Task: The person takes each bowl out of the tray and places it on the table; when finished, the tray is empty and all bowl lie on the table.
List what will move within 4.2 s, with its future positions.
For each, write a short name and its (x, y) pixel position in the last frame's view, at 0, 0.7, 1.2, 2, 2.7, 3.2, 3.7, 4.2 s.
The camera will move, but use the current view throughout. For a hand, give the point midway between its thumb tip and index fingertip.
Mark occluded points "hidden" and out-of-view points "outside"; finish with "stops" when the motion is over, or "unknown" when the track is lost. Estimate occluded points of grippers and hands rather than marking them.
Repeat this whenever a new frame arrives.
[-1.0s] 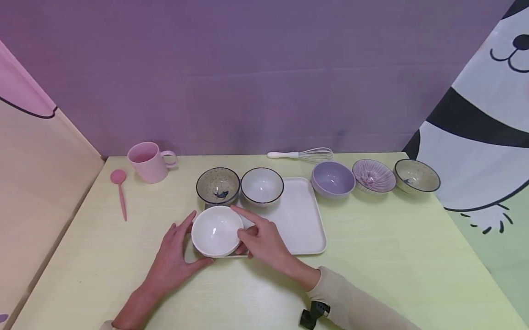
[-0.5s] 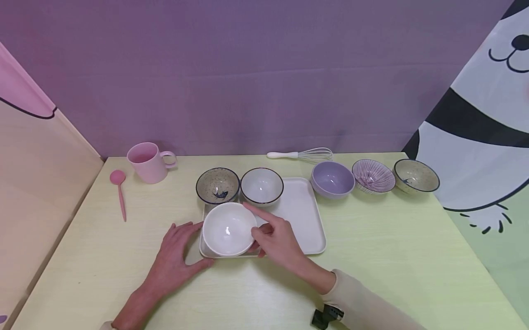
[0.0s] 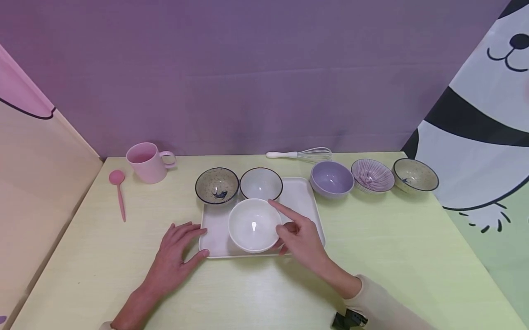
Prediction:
plain white bowl: (255, 225) (282, 230) (306, 229) (341, 223) (370, 220) (396, 216) (409, 218) (420, 218)
right hand: (285, 213) (311, 218) (334, 218) (368, 215) (397, 215) (423, 214) (435, 216) (447, 218)

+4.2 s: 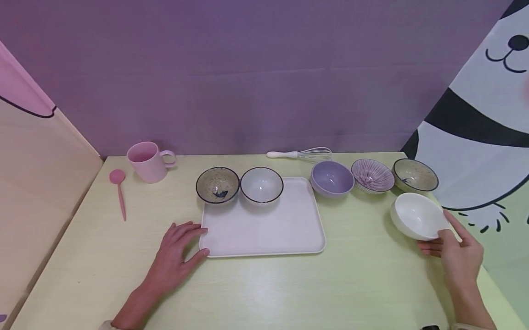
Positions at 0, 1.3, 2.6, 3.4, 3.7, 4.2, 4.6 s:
plain white bowl: (420, 217) (436, 214) stops
right hand: (447, 218) (464, 219) (429, 211) (376, 209) (357, 208) (326, 210) (309, 203)

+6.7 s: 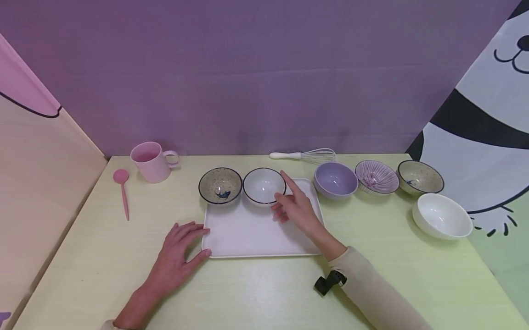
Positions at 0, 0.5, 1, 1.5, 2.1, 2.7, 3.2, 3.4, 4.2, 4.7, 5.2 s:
white bowl with dark rim: (264, 187) (266, 188) (270, 193) (281, 199) (301, 206) (326, 217) (349, 224) (358, 224) (387, 223) (391, 222) (394, 219)
right hand: (288, 182) (290, 184) (295, 188) (307, 193) (326, 200) (351, 210) (374, 218) (383, 219) (410, 220) (416, 220) (419, 220)

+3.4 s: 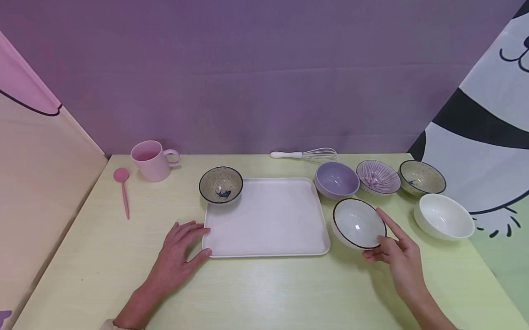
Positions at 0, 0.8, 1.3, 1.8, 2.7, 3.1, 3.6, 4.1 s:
white bowl with dark rim: (359, 225) (389, 223) (392, 222) (395, 220) stops
right hand: (384, 220) (412, 221) (417, 221) (420, 220) (421, 218) (421, 217) (421, 219) (407, 218)

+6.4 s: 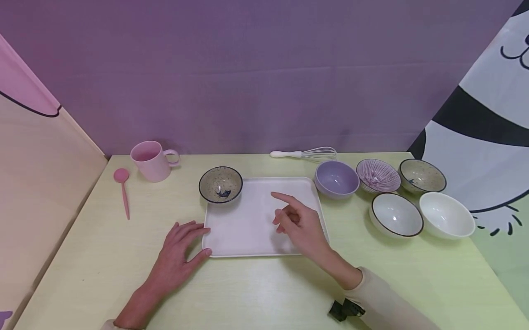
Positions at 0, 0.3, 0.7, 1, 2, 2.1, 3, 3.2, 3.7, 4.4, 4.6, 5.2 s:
beige speckled bowl with blue motif: (221, 185) (221, 185) (221, 185) (221, 185) (221, 185) (221, 185) (221, 186) (221, 187) (231, 188) (254, 196) (260, 202) (288, 210)
right hand: (282, 202) (271, 199) (261, 196) (257, 191) (247, 178) (247, 178) (247, 179) (248, 180) (258, 182) (282, 189) (288, 193) (315, 203)

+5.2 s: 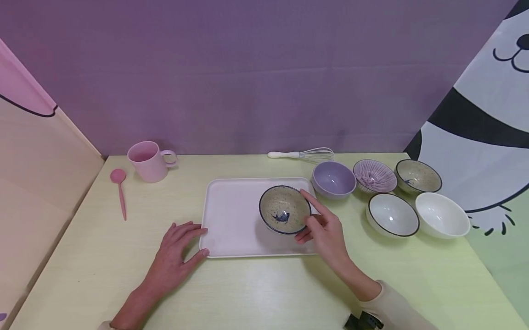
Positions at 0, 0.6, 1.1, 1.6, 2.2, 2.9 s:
beige speckled bowl with blue motif: (285, 210) (317, 215) (337, 218) (346, 221) stops
right hand: (313, 204) (344, 210) (363, 213) (373, 215) stops

